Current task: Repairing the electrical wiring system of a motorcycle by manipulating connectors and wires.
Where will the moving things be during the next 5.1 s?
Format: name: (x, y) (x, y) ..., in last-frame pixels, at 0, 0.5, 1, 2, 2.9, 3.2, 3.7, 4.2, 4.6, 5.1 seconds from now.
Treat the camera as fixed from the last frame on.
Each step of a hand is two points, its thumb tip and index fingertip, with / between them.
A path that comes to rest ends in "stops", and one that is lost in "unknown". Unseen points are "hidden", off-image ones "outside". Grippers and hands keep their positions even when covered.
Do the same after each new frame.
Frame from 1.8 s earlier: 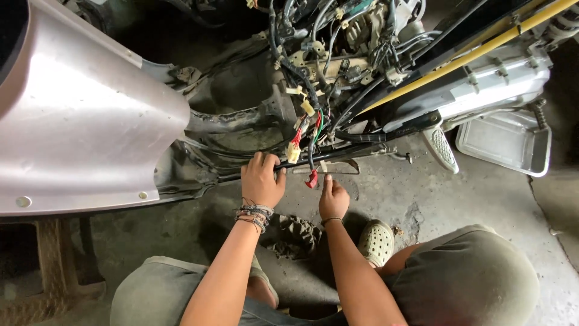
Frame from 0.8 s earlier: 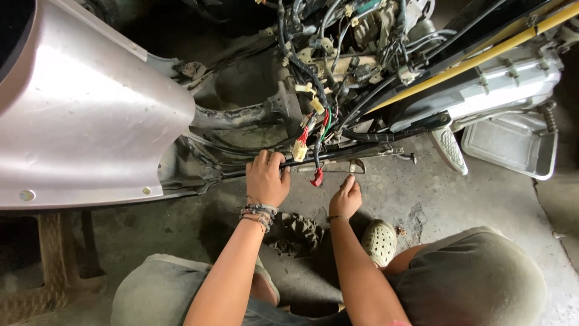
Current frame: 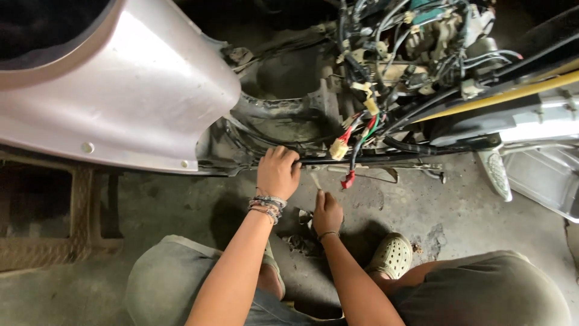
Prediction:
pale toothbrush: (318, 186) (318, 191) (326, 182) (312, 180) (323, 183) (334, 175) (322, 173) (327, 173) (327, 174) (325, 181)
right hand: (323, 190)/(318, 205) (320, 193)/(323, 207) (330, 187)/(321, 202) (315, 184)/(309, 201) (326, 188)/(315, 207) (334, 179)/(319, 197) (322, 179)/(305, 194) (327, 179)/(311, 198) (328, 178)/(314, 197) (329, 187)/(312, 206)

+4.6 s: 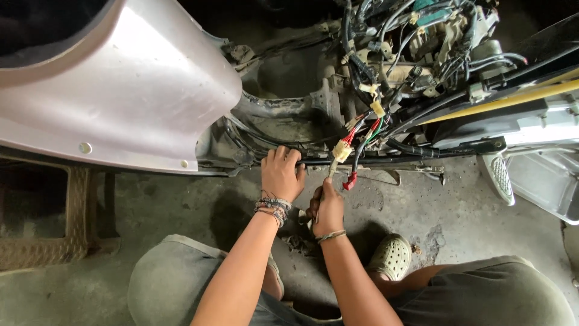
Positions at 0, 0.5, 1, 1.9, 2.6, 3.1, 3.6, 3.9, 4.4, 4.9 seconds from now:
pale toothbrush: (331, 173) (328, 181) (332, 174) (329, 178) (332, 171) (327, 182) (309, 180) (270, 187) (306, 167) (296, 171)
left hand: (301, 164)/(297, 162) (302, 163)/(297, 160) (301, 163)/(296, 161) (301, 164)/(297, 162) (302, 164)/(298, 160) (299, 165)/(295, 161) (289, 156)/(289, 154) (254, 156)/(253, 151) (244, 178)/(242, 165) (229, 171)/(228, 153)
right hand: (332, 178)/(317, 197) (333, 186)/(315, 205) (331, 181)/(316, 201) (330, 185)/(314, 205) (333, 176)/(322, 193) (329, 188)/(317, 209) (311, 186)/(299, 207) (275, 192)/(273, 215) (302, 184)/(297, 188) (298, 180)/(288, 196)

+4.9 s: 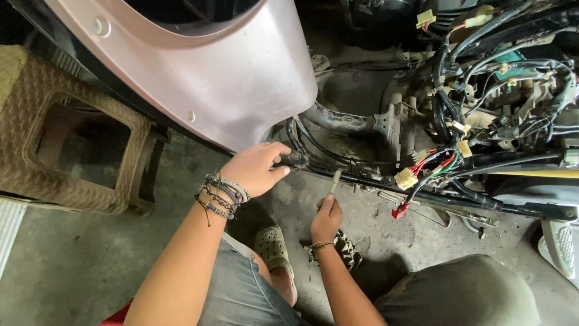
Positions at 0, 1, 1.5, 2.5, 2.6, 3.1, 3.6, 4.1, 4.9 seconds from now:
pale toothbrush: (334, 187) (314, 185) (314, 189) (289, 187) (291, 202) (296, 186) (295, 185) (286, 188) (281, 178)
left hand: (285, 167)/(286, 150) (279, 168)/(278, 151) (279, 165)/(277, 150) (275, 163)/(274, 149) (275, 164)/(274, 149) (276, 166)/(277, 152) (275, 166)/(276, 153) (271, 165)/(272, 151) (226, 154)/(222, 176)
right hand: (334, 196)/(318, 208) (320, 191)/(309, 206) (317, 197)/(308, 212) (293, 195)/(286, 209) (295, 210)/(293, 222) (299, 193)/(294, 210) (296, 194)/(290, 208) (291, 196)/(294, 212) (286, 187)/(282, 207)

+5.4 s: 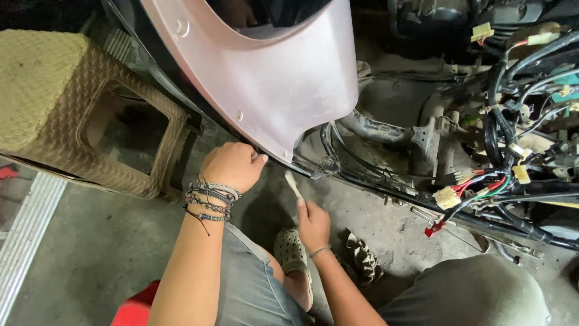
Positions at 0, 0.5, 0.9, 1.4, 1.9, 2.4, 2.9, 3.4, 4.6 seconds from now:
pale toothbrush: (295, 190) (292, 183) (305, 179) (301, 184) (343, 193) (368, 232) (392, 269) (384, 261) (414, 264)
dirty patterned rag: (363, 259) (363, 259) (363, 259) (363, 259) (363, 259) (363, 259) (353, 256) (347, 255) (371, 250)
left hand: (258, 155)/(244, 177) (260, 158)/(250, 176) (264, 161)/(256, 173) (291, 175)/(289, 169) (328, 183)/(326, 170) (427, 265)/(413, 251) (395, 265)/(388, 255) (346, 256)/(345, 254) (362, 242)/(356, 239)
right hand: (304, 199)/(302, 220) (299, 192)/(303, 212) (309, 194)/(305, 209) (306, 195)/(301, 210) (345, 203)/(335, 219) (367, 237)/(356, 249) (382, 272)/(370, 278) (375, 262)/(364, 268) (410, 256)/(396, 256)

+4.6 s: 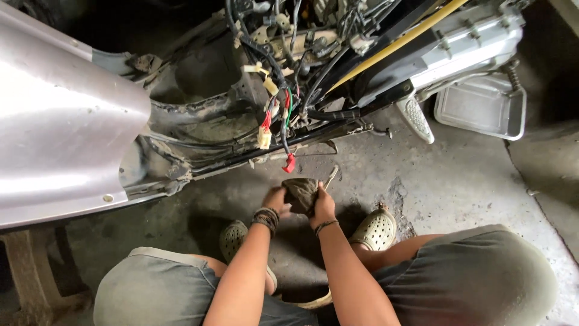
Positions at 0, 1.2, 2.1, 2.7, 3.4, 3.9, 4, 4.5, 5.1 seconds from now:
pale toothbrush: (329, 180) (328, 187) (320, 195) (317, 190) (320, 186) (318, 185) (320, 186) (323, 200) (356, 180)
dirty patterned rag: (300, 195) (301, 196) (293, 189) (287, 186) (292, 195) (294, 190) (302, 196) (289, 190) (285, 194)
left hand: (288, 195)/(285, 196) (298, 193)/(298, 202) (285, 193)/(282, 192) (292, 194)/(290, 196) (297, 200)/(296, 203) (294, 196)/(295, 204) (297, 199)/(295, 204) (298, 202)/(289, 199) (278, 129)/(278, 125)
right hand: (320, 177)/(316, 184) (326, 181)/(308, 175) (315, 186)/(302, 182) (314, 186)/(305, 188) (307, 198)/(307, 195) (307, 188)/(311, 194) (311, 192)/(313, 195) (321, 203)/(317, 212) (357, 188)/(340, 196)

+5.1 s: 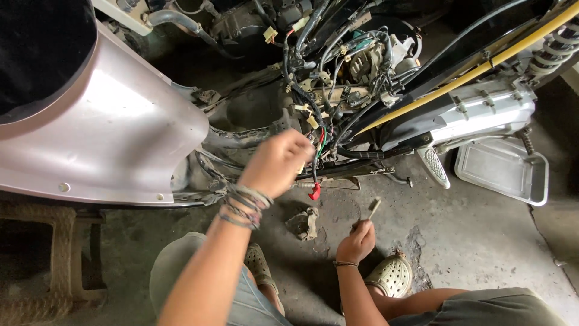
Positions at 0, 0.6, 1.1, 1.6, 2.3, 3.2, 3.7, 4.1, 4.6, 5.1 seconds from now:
pale toothbrush: (371, 215) (356, 161) (315, 170) (334, 167) (348, 166) (342, 166) (341, 165) (343, 163) (345, 167) (351, 167)
cream connector with red wires: (295, 164) (297, 161) (294, 162) (306, 162) (324, 156) (321, 157) (317, 155) (318, 151) (323, 157) (324, 158)
left hand: (311, 154)/(311, 152) (296, 167)/(293, 150) (286, 163)/(296, 151) (294, 167)/(301, 153) (316, 162)/(319, 152) (315, 171)/(317, 161) (314, 164)/(317, 152) (318, 162)/(318, 149) (318, 167)/(324, 155) (319, 170)/(330, 137)
right hand: (371, 222)/(354, 228) (354, 172)/(341, 170) (320, 178)/(311, 179) (323, 172)/(318, 171) (331, 168)/(329, 166) (321, 167)/(323, 162) (323, 167)/(322, 161) (329, 166)/(329, 161) (327, 169)/(330, 178) (327, 168)/(330, 171)

